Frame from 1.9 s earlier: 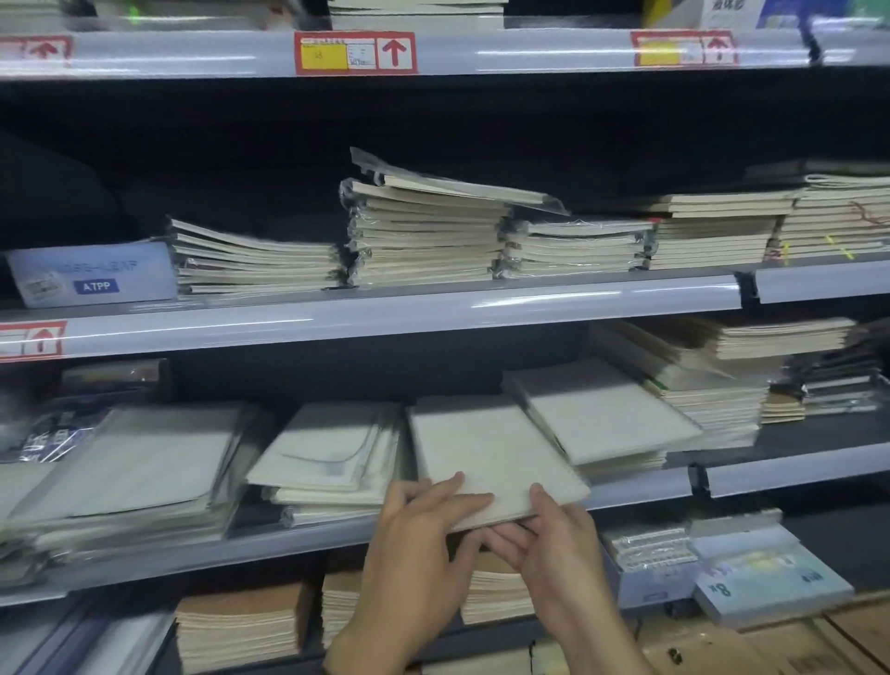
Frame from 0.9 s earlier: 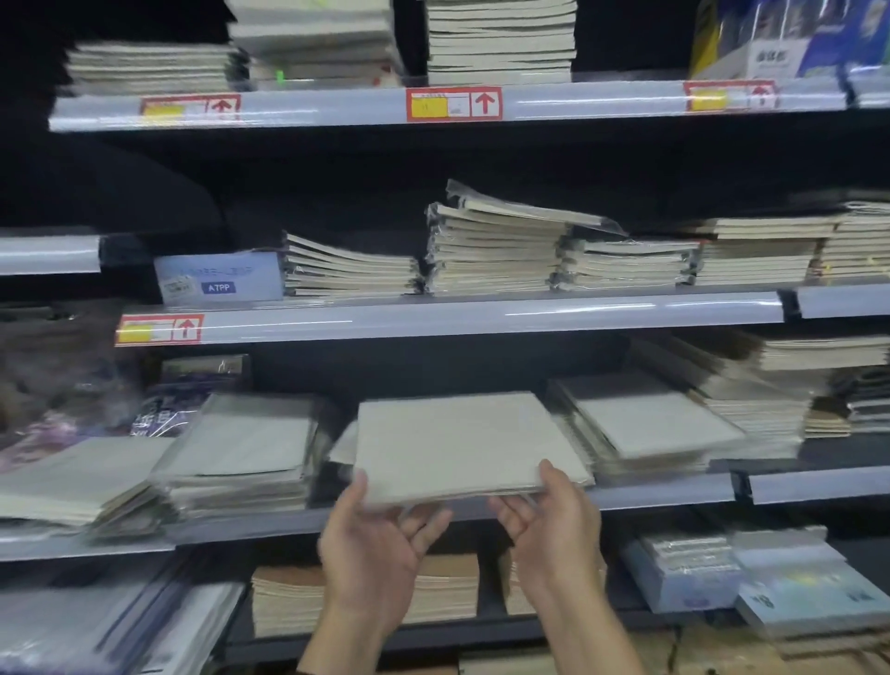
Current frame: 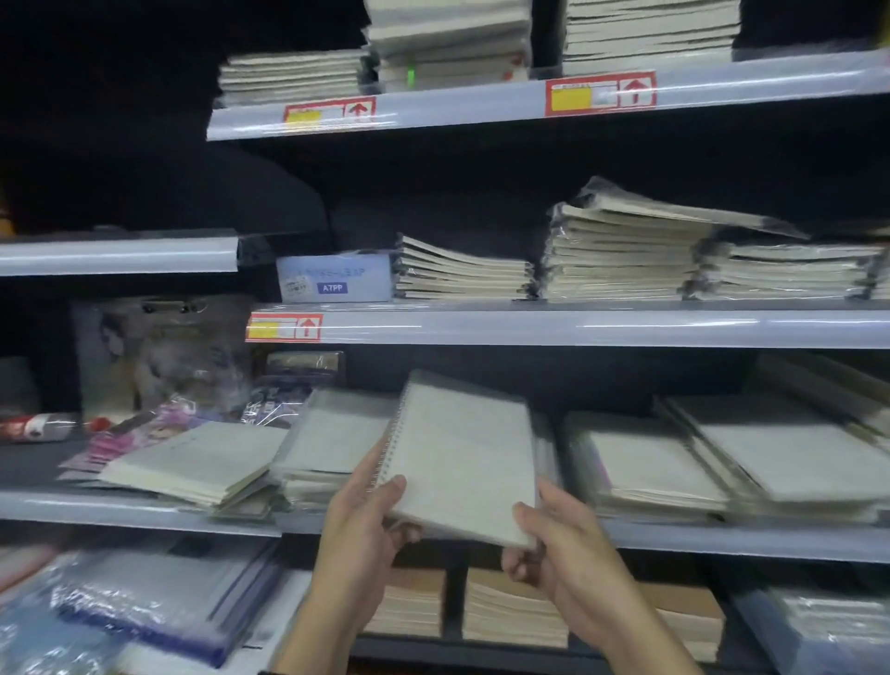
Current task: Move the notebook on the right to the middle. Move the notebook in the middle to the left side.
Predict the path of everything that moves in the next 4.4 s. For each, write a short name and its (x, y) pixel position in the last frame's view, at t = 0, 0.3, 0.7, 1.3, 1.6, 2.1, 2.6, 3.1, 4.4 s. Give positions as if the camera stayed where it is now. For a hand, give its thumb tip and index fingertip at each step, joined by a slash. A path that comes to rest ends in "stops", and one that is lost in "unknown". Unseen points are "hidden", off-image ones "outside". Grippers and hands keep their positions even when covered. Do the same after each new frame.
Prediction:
large white spiral notebook: (462, 459) (388, 420) (361, 440) (347, 434) (347, 434) (347, 434) (347, 434) (347, 434) hidden
large white spiral notebook: (786, 445) (786, 445) (786, 445) (786, 445) (786, 445) (762, 449) (788, 487) (691, 513) (373, 445)
left hand: (402, 483)/(405, 443) (318, 434)/(323, 409) (297, 440)/(288, 417) (458, 501)/(471, 491) (624, 510)/(631, 506) (751, 514)/(770, 507) (746, 511)/(753, 503) (601, 505)/(631, 507) (304, 440)/(302, 438)
right hand: (513, 507)/(500, 481) (420, 452)/(425, 434) (379, 469)/(381, 461) (508, 466)/(502, 454) (684, 507)/(672, 501) (817, 481)/(797, 493) (867, 527)/(861, 512) (865, 583)/(828, 574) (407, 469)/(403, 453)

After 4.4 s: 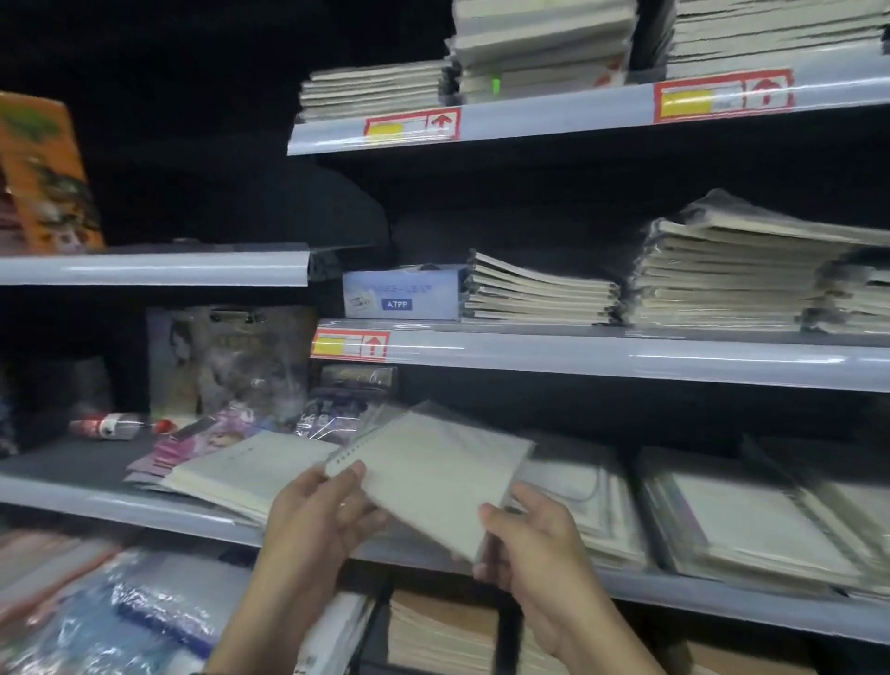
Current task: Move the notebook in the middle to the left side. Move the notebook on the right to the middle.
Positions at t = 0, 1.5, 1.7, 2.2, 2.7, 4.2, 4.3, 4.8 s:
large white spiral notebook: (434, 475) (405, 460) stops
small white notebook with elastic band: (563, 473) (563, 473) (550, 469) (559, 486) (599, 478) (222, 447) (233, 442) (273, 461)
left hand: (370, 469)/(367, 466) (592, 542)/(597, 495) (614, 538)/(604, 483) (597, 568)/(620, 522) (576, 527)/(592, 470) (182, 485)/(159, 473) (194, 467)/(176, 462) (229, 466)/(217, 486)
right hand: (477, 508)/(472, 490) (652, 575)/(647, 555) (653, 569)/(649, 553) (655, 575)/(650, 559) (659, 571)/(648, 555) (234, 493)/(240, 476) (231, 485)/(237, 470) (237, 490)/(288, 464)

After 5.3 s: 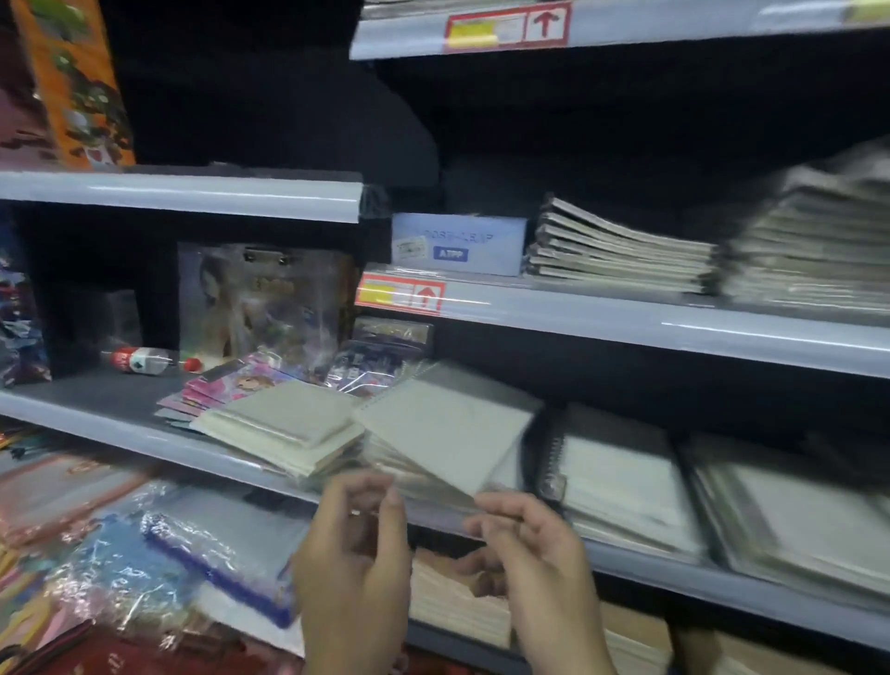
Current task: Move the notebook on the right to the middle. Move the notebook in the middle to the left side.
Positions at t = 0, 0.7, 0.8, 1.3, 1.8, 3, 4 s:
small wrapped notebook with elastic band: (622, 470) (622, 470) (615, 461) (614, 471) (571, 466) (304, 496) (302, 406)
left hand: (396, 489)/(394, 484) (651, 524)/(656, 467) (655, 522)/(655, 471) (652, 530)/(668, 501) (555, 494)/(561, 488) (215, 506)/(240, 504) (265, 396)/(257, 428)
right hand: (482, 530)/(468, 513) (688, 560)/(711, 525) (691, 564)/(718, 527) (716, 570)/(715, 553) (643, 542)/(644, 520) (357, 454)/(290, 490) (278, 439)/(301, 421)

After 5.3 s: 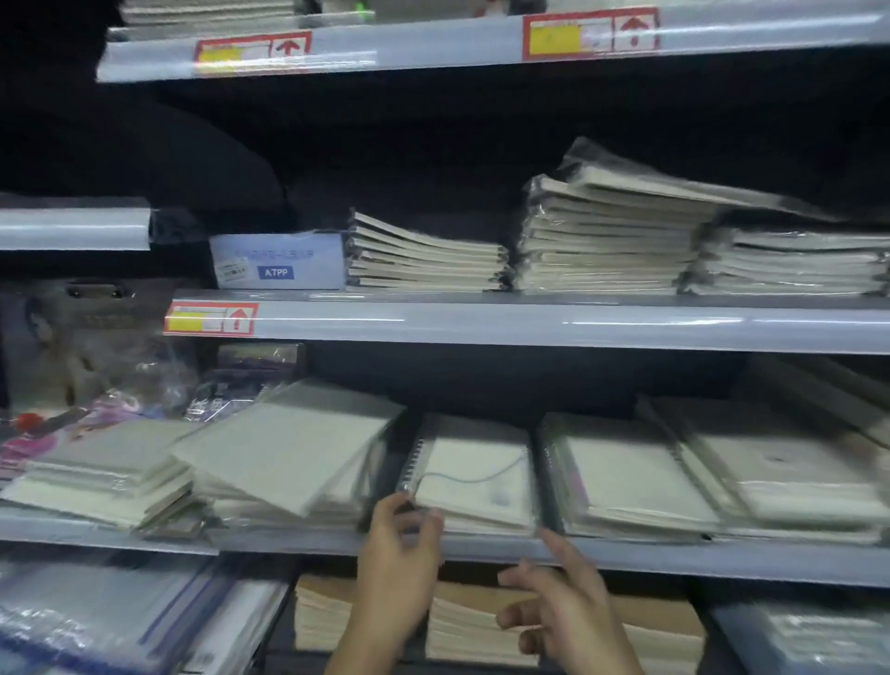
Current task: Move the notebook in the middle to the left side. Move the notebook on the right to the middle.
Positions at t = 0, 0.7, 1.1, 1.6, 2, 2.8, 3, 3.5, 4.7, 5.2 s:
small wrapped notebook with elastic band: (473, 470) (476, 476) (480, 464) (425, 441) (218, 479) (113, 428) (133, 447) stops
left hand: (437, 506)/(416, 493) (436, 500)/(430, 506) (445, 507)/(443, 513) (364, 511)/(367, 510) (102, 555)/(111, 531) (59, 444)/(46, 457) (81, 446)/(53, 481) (92, 539)/(79, 520) (650, 514)/(666, 459) (618, 495)/(665, 455)
right hand: (517, 562)/(536, 521) (517, 557)/(538, 534) (530, 554)/(517, 494) (497, 512)/(475, 493) (251, 599)/(242, 555) (46, 493)/(137, 427) (64, 506)/(158, 454) (96, 568)/(88, 535) (706, 550)/(704, 537) (685, 523)/(691, 498)

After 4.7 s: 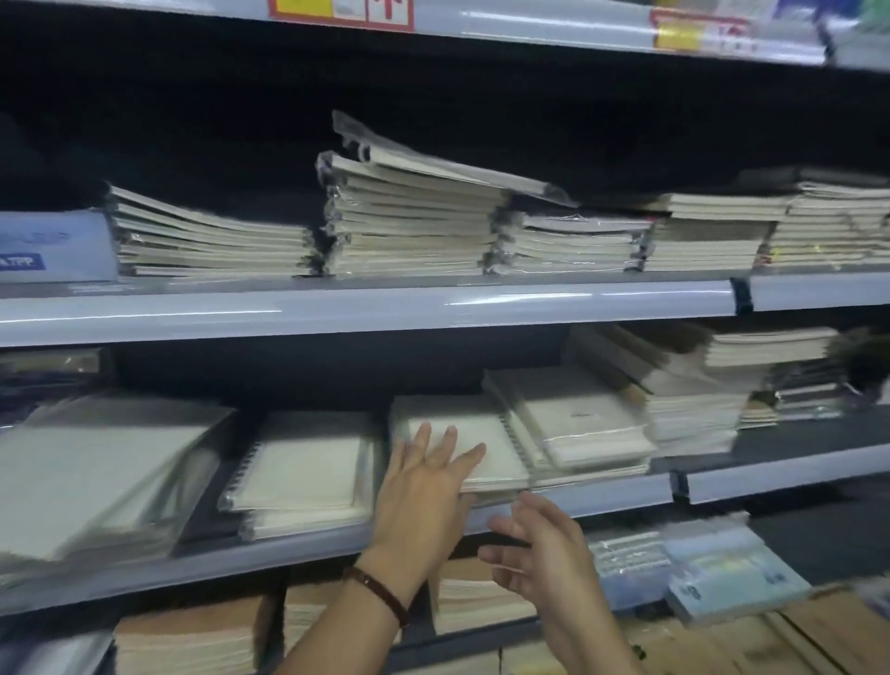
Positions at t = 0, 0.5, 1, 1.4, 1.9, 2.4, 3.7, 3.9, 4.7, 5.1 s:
small spiral notebook marked 10: (462, 438) (454, 433) (362, 455) (305, 444) (291, 453) (282, 454) (282, 454) (282, 454) hidden hidden
small wrapped spiral notebook: hidden hidden (421, 449) (421, 449) (421, 449) (421, 449) (436, 468) (394, 456) (297, 450) (287, 451)
left hand: (469, 481)/(483, 428) (431, 469)/(466, 426) (306, 495)/(289, 461) (247, 492)/(238, 495) (259, 520)/(226, 492) (328, 533)/(335, 511) (433, 515)/(387, 463) (348, 491)/(341, 482) (263, 508)/(216, 477) (327, 535)/(327, 509)
right hand: (510, 505)/(512, 494) (490, 485)/(498, 461) (356, 530)/(348, 518) (332, 500)/(328, 489) (344, 485)/(361, 465) (384, 526)/(379, 504) (493, 499)/(489, 493) (452, 499)/(446, 480) (338, 493)/(368, 469) (383, 490)/(384, 472)

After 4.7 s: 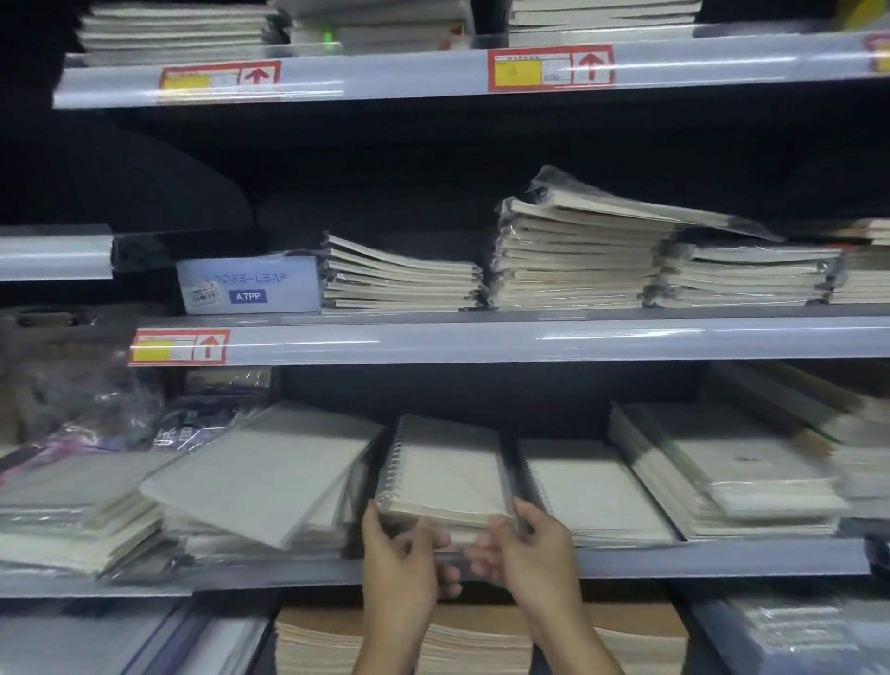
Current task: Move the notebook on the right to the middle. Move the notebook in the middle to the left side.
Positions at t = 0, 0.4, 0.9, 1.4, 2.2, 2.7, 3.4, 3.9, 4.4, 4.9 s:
small frosted spiral notebook: (740, 457) (740, 457) (740, 457) (744, 452) (778, 476) (682, 511) (488, 465) (449, 462) stops
left hand: (426, 524)/(382, 489) (491, 558)/(492, 531) (714, 529)/(717, 517) (766, 495)/(775, 445) (781, 541)/(836, 504) (691, 542)/(668, 499) (468, 492)/(459, 474) (414, 482)/(379, 462) (504, 525)/(514, 521) (742, 532)/(746, 508)
right hand: (494, 517)/(515, 496) (542, 519)/(540, 501) (760, 550)/(751, 523) (827, 537)/(821, 516) (849, 518)/(821, 511) (703, 542)/(692, 528) (540, 545)/(545, 511) (496, 506)/(519, 479) (572, 511)/(562, 497) (779, 557)/(768, 541)

